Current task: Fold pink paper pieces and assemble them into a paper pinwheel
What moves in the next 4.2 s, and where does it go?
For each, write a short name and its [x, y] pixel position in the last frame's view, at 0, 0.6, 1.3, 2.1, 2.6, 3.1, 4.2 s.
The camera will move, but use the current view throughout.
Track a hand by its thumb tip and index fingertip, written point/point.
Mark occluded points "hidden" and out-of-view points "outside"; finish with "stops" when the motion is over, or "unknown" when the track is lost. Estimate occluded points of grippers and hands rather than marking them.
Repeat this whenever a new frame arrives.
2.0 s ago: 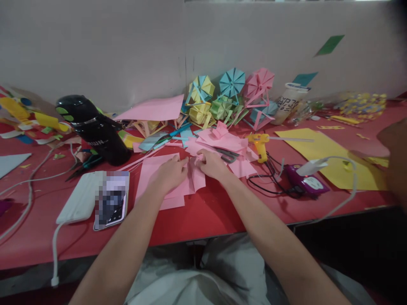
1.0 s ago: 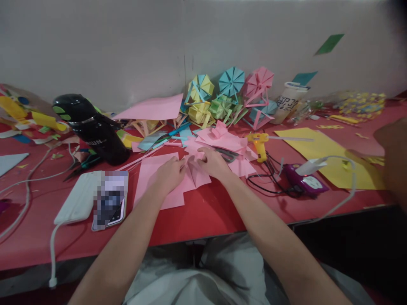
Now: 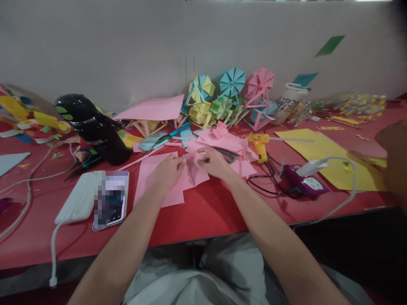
pink paper square: [181, 178] [179, 175] [178, 172] [176, 169] stops
pink paper offcut strip: [199, 170] [198, 168] [196, 164] [195, 161] [195, 160] [197, 159] [199, 149]
left hand: [185, 161]/[186, 161] [186, 164]/[186, 168] [185, 166]/[185, 171] [185, 166]/[184, 167] [185, 167]/[186, 168] [185, 167]/[185, 170] [183, 166]/[182, 162]
right hand: [199, 161]/[196, 153] [202, 163]/[196, 154] [198, 161]/[196, 151] [197, 162]/[196, 152] [200, 165]/[194, 155] [202, 166]/[195, 156] [207, 156]/[204, 147]

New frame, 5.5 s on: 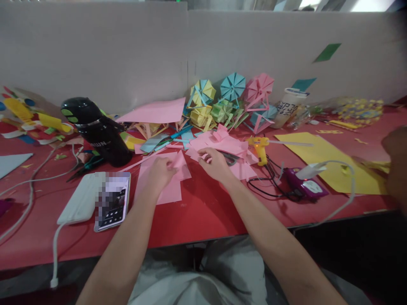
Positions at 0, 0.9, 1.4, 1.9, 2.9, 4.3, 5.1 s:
pink paper square: [177, 168] [188, 166] [195, 167] [192, 157] [196, 159] [192, 173] [189, 176]
left hand: [177, 168]/[175, 167] [185, 157]/[186, 154] [184, 155]/[189, 153] [183, 156]/[183, 157] [180, 163]/[182, 157] [194, 160]/[191, 158] [192, 164]/[186, 150]
right hand: [200, 159]/[197, 155] [194, 157]/[195, 159] [201, 153]/[208, 158] [200, 152]/[202, 152] [212, 149]/[208, 144] [195, 155]/[205, 162] [192, 160]/[199, 166]

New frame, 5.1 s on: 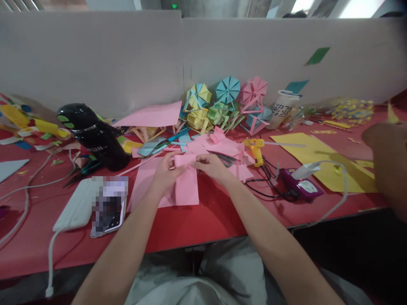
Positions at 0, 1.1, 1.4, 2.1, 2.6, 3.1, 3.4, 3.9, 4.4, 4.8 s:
pink paper square: [186, 180] [186, 181] [186, 180] [189, 183] [191, 185] [190, 178] [191, 170] [192, 164] [195, 160] [194, 159]
left hand: [189, 167]/[183, 154] [187, 165]/[181, 156] [187, 164]/[181, 155] [181, 158]/[178, 160] [179, 156]/[177, 161] [186, 161]/[182, 168] [187, 163]/[185, 167] [189, 164]/[186, 167] [191, 170]/[185, 169] [186, 166]/[184, 169]
right hand: [188, 163]/[196, 169] [190, 160]/[197, 171] [190, 160]/[197, 171] [191, 161]/[198, 171] [190, 163]/[197, 171] [193, 157]/[200, 167] [197, 151]/[201, 161] [201, 147]/[204, 158] [205, 145]/[205, 153] [207, 143]/[206, 151]

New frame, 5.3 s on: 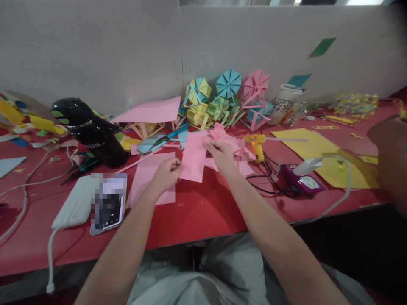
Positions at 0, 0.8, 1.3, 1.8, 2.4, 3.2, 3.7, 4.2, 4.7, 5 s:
pink paper square: [193, 157] [190, 163] [190, 178] [186, 187] [184, 188] [190, 171] [193, 173] [192, 168] [190, 174] [187, 172]
left hand: [186, 166]/[181, 171] [185, 157]/[186, 157] [187, 163]/[184, 170] [188, 170]/[186, 177] [186, 169]/[188, 172] [178, 165]/[177, 169] [184, 170]/[184, 172] [186, 167]/[182, 168] [180, 162]/[185, 157] [185, 162]/[182, 154]
right hand: [204, 140]/[205, 149] [193, 157]/[192, 159] [191, 161]/[191, 159] [188, 167]/[189, 170] [188, 166]/[195, 170] [199, 153]/[199, 156] [199, 151]/[199, 154] [194, 157]/[198, 159] [194, 162]/[187, 158] [196, 162]/[187, 160]

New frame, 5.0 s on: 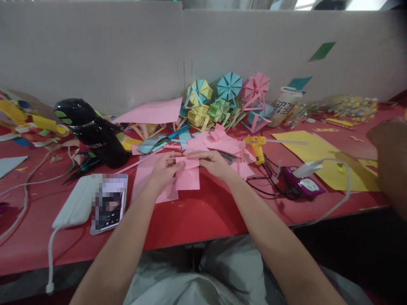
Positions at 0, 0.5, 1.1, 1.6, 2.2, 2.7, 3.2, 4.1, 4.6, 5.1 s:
pink paper square: [188, 173] [187, 174] [188, 174] [190, 179] [191, 178] [189, 182] [187, 180] [188, 167] [185, 166] [181, 166]
left hand: [186, 163]/[182, 155] [182, 159]/[186, 158] [186, 166]/[186, 161] [187, 171]/[187, 162] [188, 170]/[188, 160] [188, 165]/[187, 168] [185, 163]/[184, 167] [186, 163]/[186, 163] [182, 161]/[181, 161] [183, 166]/[185, 162]
right hand: [197, 163]/[187, 161] [189, 164]/[189, 160] [190, 166]/[189, 160] [188, 162]/[191, 165] [189, 159]/[190, 164] [186, 165]/[192, 170] [186, 166]/[191, 170] [190, 166]/[191, 160] [192, 166]/[185, 161] [184, 177]/[180, 161]

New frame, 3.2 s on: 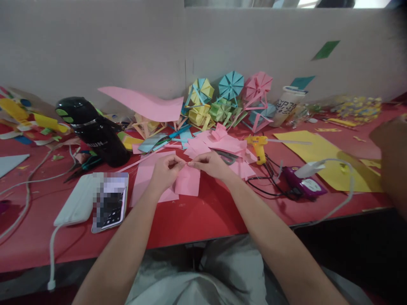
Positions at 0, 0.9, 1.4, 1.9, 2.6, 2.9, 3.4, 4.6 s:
pink paper square: [188, 180] [188, 167] [185, 165] [182, 166] [187, 162] [189, 162] [189, 162] [191, 165]
left hand: [186, 163]/[185, 166] [187, 162]/[187, 162] [183, 161]/[182, 160] [184, 165]/[185, 162] [184, 160]/[180, 154] [187, 162]/[186, 155] [187, 159]/[184, 156] [189, 159]/[185, 160]
right hand: [187, 165]/[192, 170] [191, 165]/[192, 160] [193, 165]/[186, 161] [185, 177]/[181, 160] [188, 164]/[196, 163] [189, 159]/[191, 164] [188, 160]/[191, 163] [192, 154]/[191, 158]

